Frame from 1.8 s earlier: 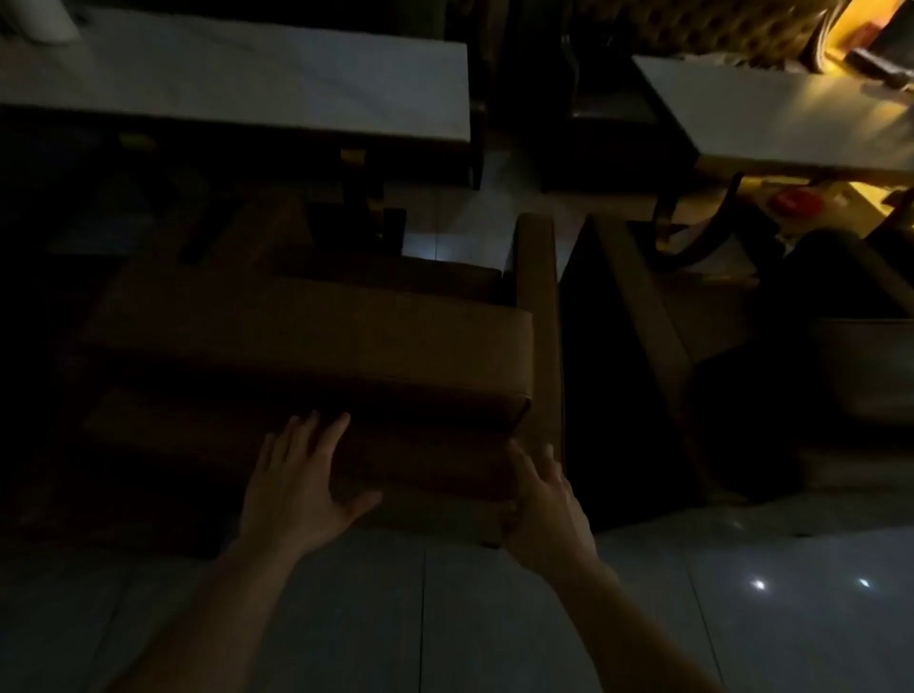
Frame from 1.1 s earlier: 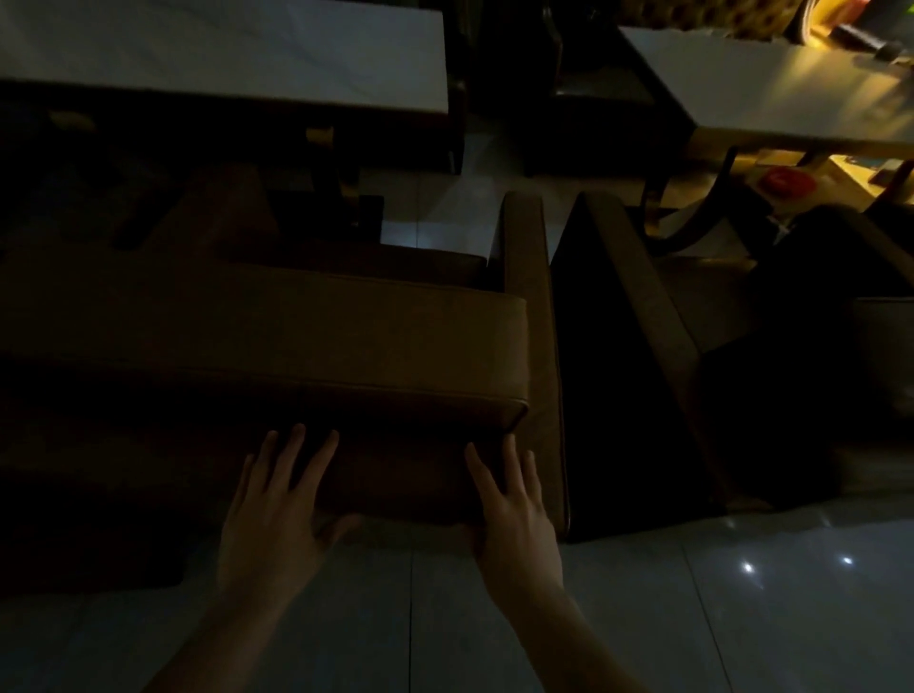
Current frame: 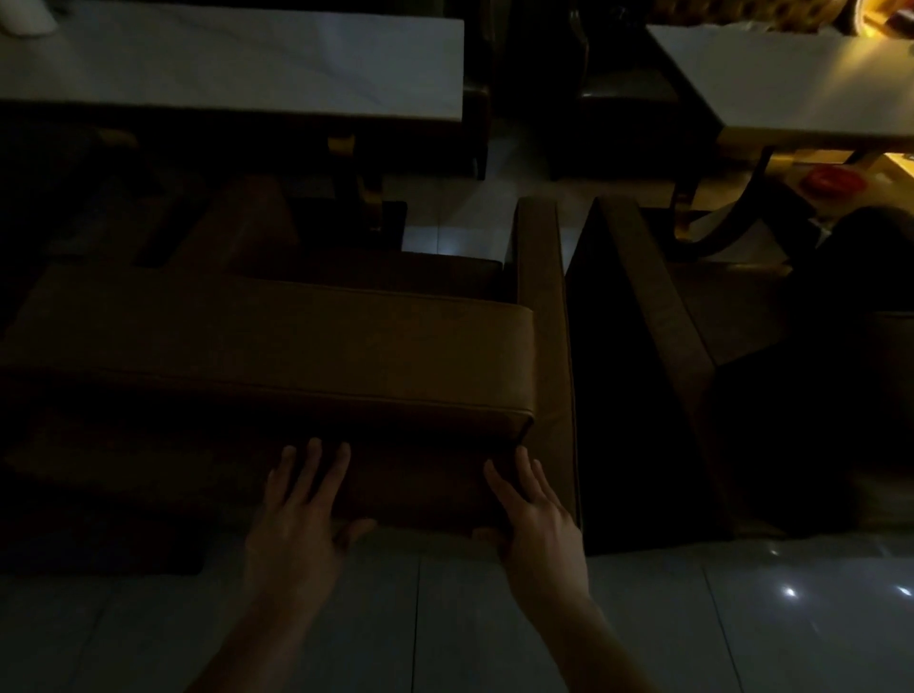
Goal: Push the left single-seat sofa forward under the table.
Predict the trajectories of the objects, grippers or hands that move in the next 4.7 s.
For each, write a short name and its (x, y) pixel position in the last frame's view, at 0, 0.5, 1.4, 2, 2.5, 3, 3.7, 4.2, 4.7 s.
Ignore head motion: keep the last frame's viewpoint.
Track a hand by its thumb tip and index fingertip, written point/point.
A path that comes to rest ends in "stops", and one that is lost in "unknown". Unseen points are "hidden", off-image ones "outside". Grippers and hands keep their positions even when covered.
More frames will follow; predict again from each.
brown leather single-seat sofa: (307, 350) (320, 346) outside stops
brown leather single-seat sofa: (764, 364) (764, 364) (764, 364) (764, 364) (764, 364) (777, 382) (757, 373) (787, 368) (760, 370)
left hand: (372, 515)/(343, 454) (413, 519)/(378, 443) outside outside/(910, 457) outside/(888, 450) outside/(871, 465) outside outside outside
right hand: (478, 521)/(487, 452) (538, 545)/(541, 457) outside outside unknown

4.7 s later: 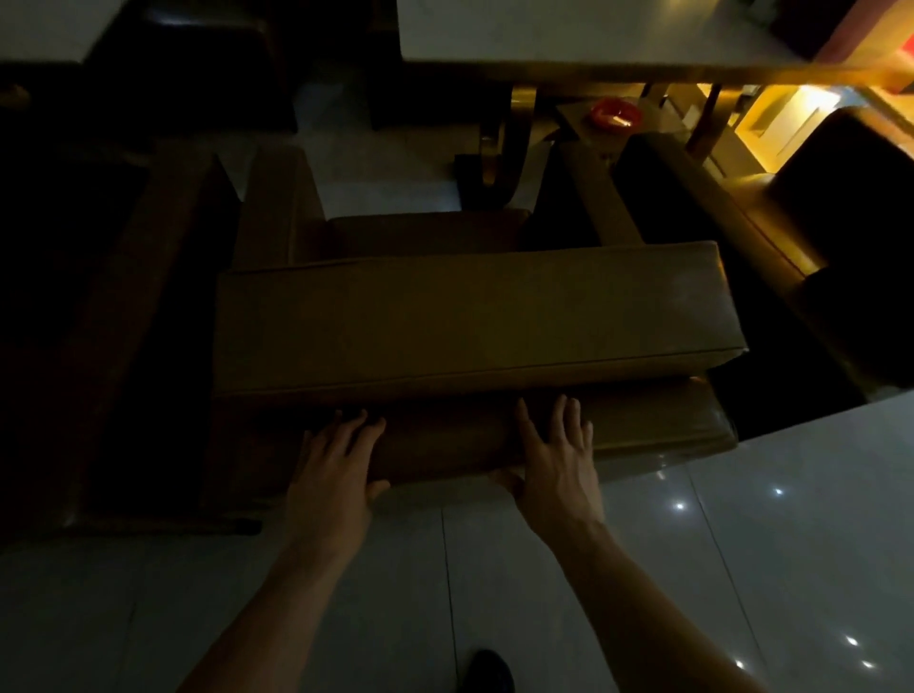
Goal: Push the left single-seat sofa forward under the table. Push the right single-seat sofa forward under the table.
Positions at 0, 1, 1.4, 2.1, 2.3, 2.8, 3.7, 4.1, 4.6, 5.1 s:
brown leather single-seat sofa: (471, 321) (446, 338) stops
brown leather single-seat sofa: (807, 257) (807, 257) (807, 257) (807, 257) outside (906, 253) (902, 266) (900, 266) (883, 268) (863, 279)
left hand: (386, 484)/(379, 423) outside outside outside outside outside outside outside outside outside
right hand: (494, 464)/(525, 395) outside outside outside outside outside outside outside outside outside

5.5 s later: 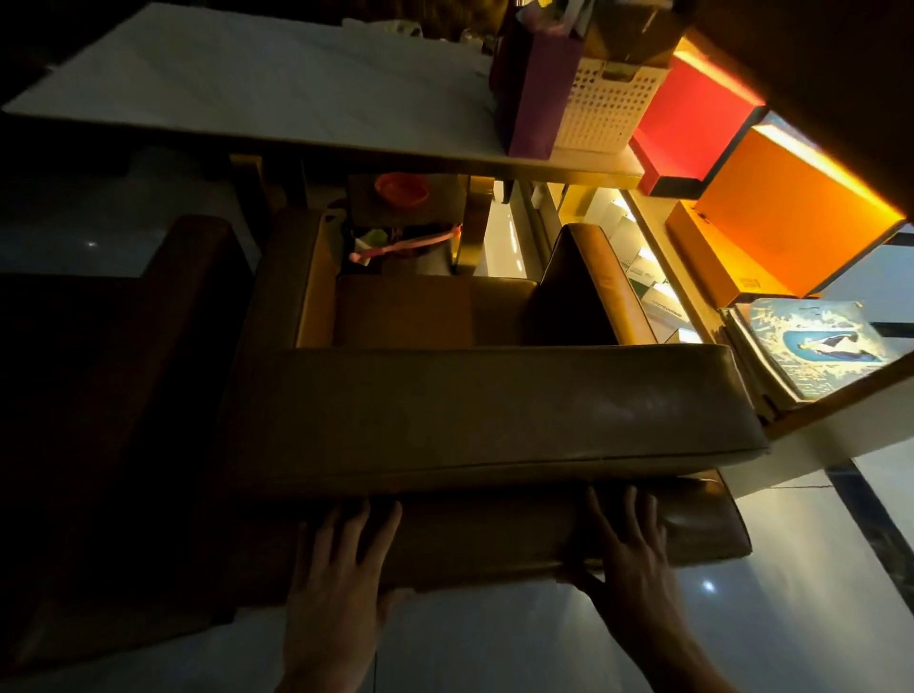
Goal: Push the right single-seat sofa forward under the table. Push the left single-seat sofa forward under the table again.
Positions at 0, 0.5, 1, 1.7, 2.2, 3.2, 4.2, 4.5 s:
brown leather single-seat sofa: (93, 429) (93, 429) (93, 429) (93, 429) outside outside outside outside
brown leather single-seat sofa: (486, 407) (503, 389) stops
left hand: (412, 610)/(392, 515) (378, 602)/(351, 522) outside outside outside outside outside outside
right hand: (556, 565)/(598, 482) (511, 580)/(548, 502) outside/(44, 626) outside outside outside outside outside

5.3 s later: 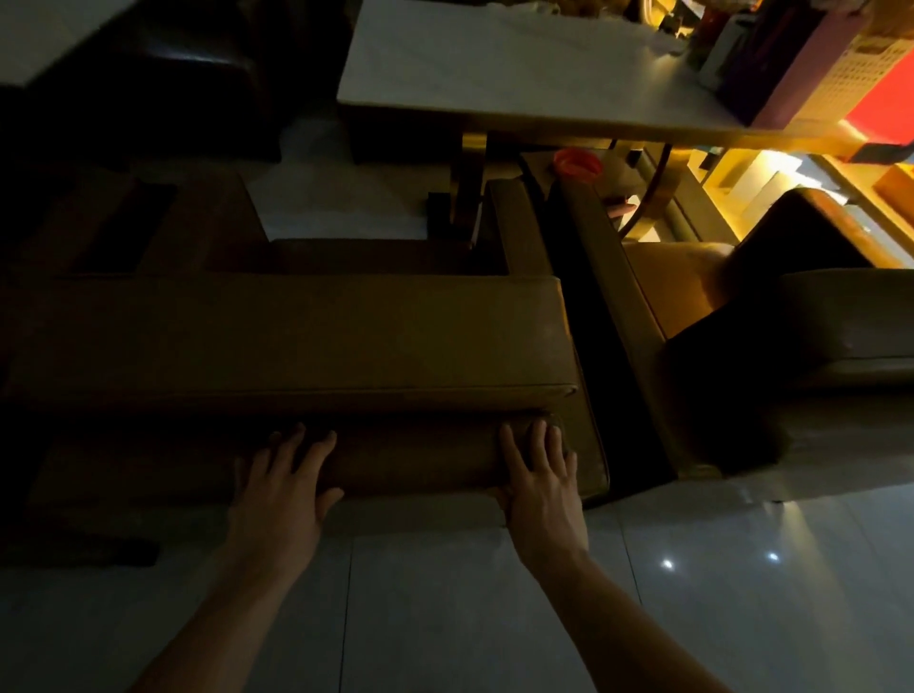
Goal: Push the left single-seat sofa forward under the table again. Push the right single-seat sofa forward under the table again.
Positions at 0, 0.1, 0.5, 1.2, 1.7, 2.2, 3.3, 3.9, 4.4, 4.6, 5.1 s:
brown leather single-seat sofa: (50, 229) (50, 229) (50, 229) (50, 229) (50, 229) (50, 229) outside outside outside outside outside
brown leather single-seat sofa: (307, 336) (320, 343) (162, 335) stops
left hand: (337, 495)/(326, 439) (350, 492)/(328, 429) (271, 512)/(239, 442) outside outside outside outside outside outside outside outside
right hand: (493, 479)/(509, 420) (493, 481)/(513, 421) (370, 520)/(379, 443) outside outside outside outside outside outside outside outside

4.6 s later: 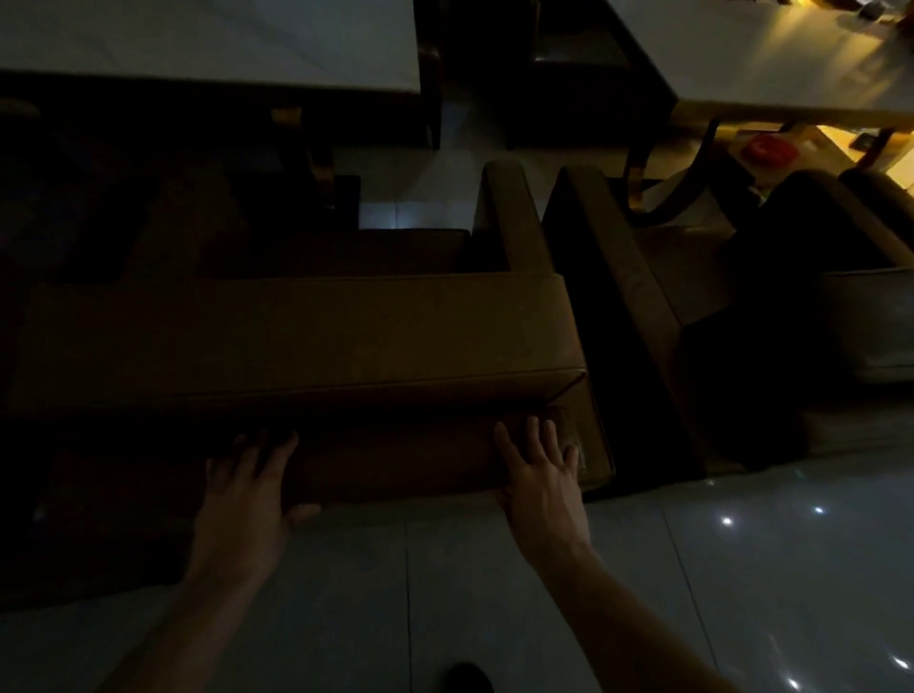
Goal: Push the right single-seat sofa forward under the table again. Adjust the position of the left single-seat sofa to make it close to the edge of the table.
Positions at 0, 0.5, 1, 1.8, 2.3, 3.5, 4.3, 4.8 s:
brown leather single-seat sofa: (314, 336) (338, 343) (352, 346) stops
brown leather single-seat sofa: (764, 321) (764, 321) (764, 321) (764, 321) (764, 321) outside outside outside
left hand: (312, 513)/(290, 443) (313, 508)/(290, 439) (340, 529)/(308, 446) (868, 654)/(761, 475) outside (863, 480)/(821, 409) (820, 456)/(801, 393) (838, 467)/(802, 401)
right hand: (493, 481)/(502, 417) (492, 481)/(500, 419) (472, 514)/(485, 440) outside outside outside (890, 448)/(909, 392) (906, 470)/(913, 400)

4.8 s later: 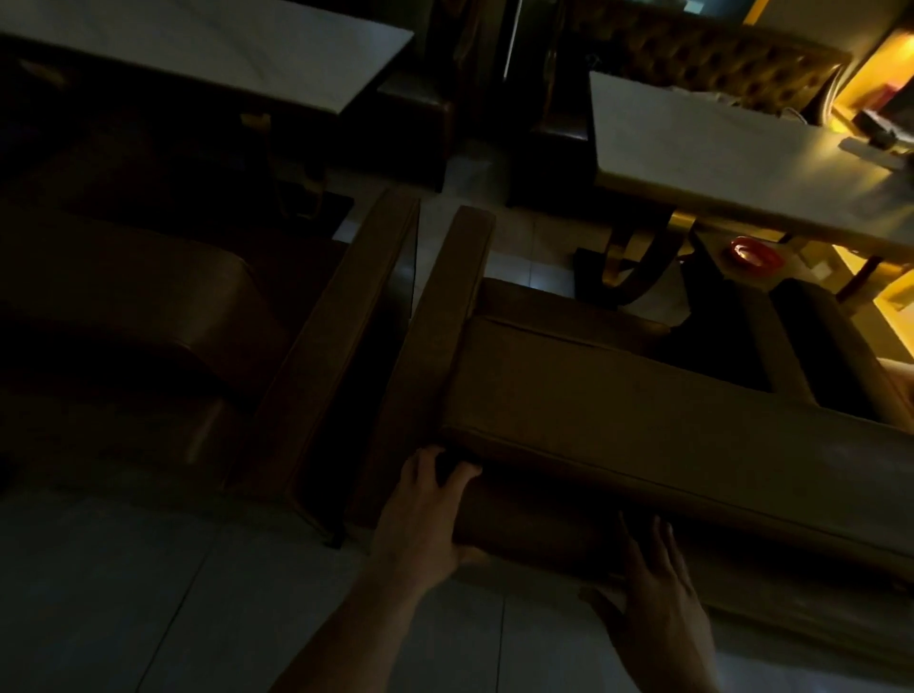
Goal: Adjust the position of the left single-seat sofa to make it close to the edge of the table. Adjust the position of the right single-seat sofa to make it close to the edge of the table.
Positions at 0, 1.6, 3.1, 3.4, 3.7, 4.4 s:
brown leather single-seat sofa: (657, 429) (657, 423) (663, 428) (629, 411) stops
left hand: (492, 556)/(480, 466) (534, 543)/(498, 461) (525, 519)/(500, 458) (571, 545)/(537, 468) (668, 590)/(618, 475) outside
right hand: (576, 587)/(617, 504) (698, 501)/(794, 462) (668, 565)/(696, 504) (698, 576)/(721, 501) (754, 613)/(785, 501) outside

